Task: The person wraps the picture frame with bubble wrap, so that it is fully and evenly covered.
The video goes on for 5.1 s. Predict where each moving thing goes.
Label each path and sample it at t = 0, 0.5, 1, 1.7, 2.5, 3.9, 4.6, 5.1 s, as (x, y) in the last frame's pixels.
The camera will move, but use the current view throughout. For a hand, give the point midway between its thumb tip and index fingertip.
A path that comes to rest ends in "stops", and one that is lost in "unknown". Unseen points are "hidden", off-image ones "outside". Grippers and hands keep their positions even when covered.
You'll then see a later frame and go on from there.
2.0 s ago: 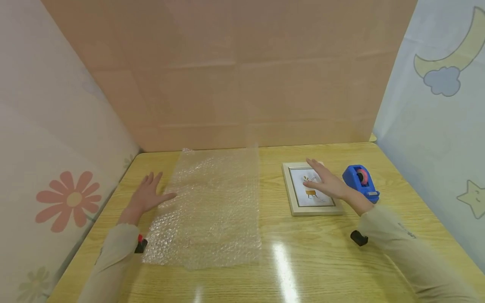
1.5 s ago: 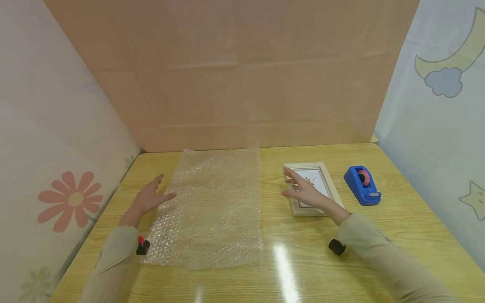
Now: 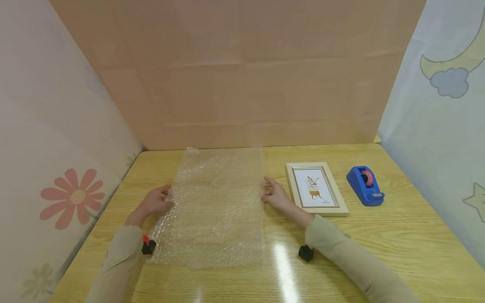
left hand: (173, 196) (177, 190) (172, 198) (167, 202) (178, 187) (303, 203) (304, 213) (303, 216)
right hand: (267, 189) (271, 193) (274, 183) (278, 187) (280, 184) (328, 165) (334, 172) (334, 173)

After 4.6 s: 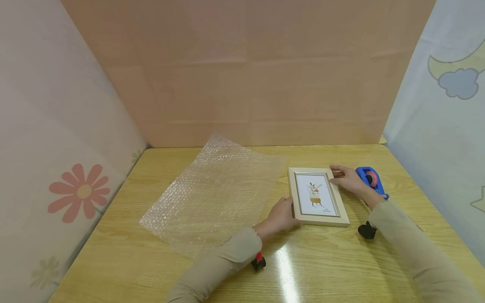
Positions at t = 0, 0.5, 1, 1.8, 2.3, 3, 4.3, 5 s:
light wooden picture frame: (317, 195) (317, 195) (318, 193) (296, 175) (277, 175) (239, 172) (217, 188) (217, 190)
left hand: (304, 213) (303, 216) (298, 211) (278, 194) (260, 194) (221, 189) (197, 205) (196, 209)
right hand: (336, 173) (336, 174) (341, 170) (323, 164) (304, 166) (266, 173) (239, 190) (240, 203)

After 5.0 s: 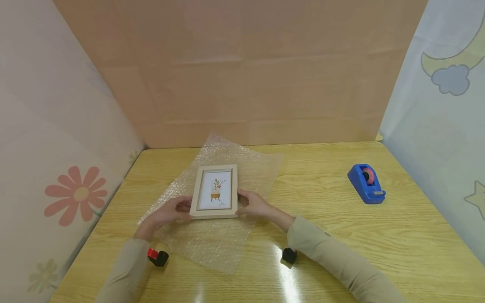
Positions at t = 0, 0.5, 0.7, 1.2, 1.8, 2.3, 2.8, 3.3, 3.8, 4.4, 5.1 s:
clear bubble wrap sheet: (213, 227) (213, 227) (213, 227) (213, 227) (213, 227) (213, 227) (213, 227) (213, 227) (216, 224) (224, 225) (227, 206)
light wooden picture frame: (215, 190) (216, 192) (216, 192) (218, 190) (220, 189) (222, 188) (222, 188) (223, 188) (222, 189) (229, 193) (230, 193)
left hand: (195, 209) (194, 211) (195, 211) (197, 208) (199, 208) (201, 206) (201, 207) (202, 204) (202, 205) (209, 210) (207, 190)
right hand: (239, 202) (240, 205) (240, 206) (242, 204) (244, 203) (246, 202) (242, 226) (245, 239) (244, 242) (249, 228) (248, 197)

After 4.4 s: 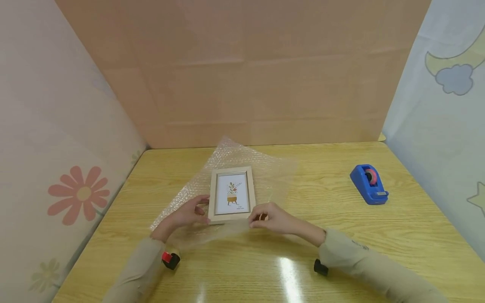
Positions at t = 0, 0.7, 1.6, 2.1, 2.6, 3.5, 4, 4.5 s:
clear bubble wrap sheet: (227, 226) (229, 206) (231, 204) (234, 204) stops
left hand: (212, 210) (210, 190) (216, 199) (219, 200) (222, 202) stops
right hand: (252, 229) (251, 197) (254, 199) (259, 197) (263, 194) (269, 158) stops

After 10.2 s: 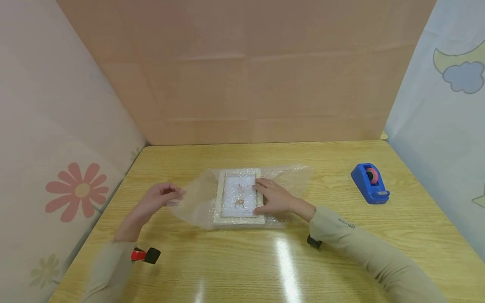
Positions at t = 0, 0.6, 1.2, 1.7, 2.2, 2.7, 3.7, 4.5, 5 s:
left hand: (183, 196) (236, 199) (246, 209) (253, 213) (251, 215) (247, 208) (235, 197) (234, 197) unknown

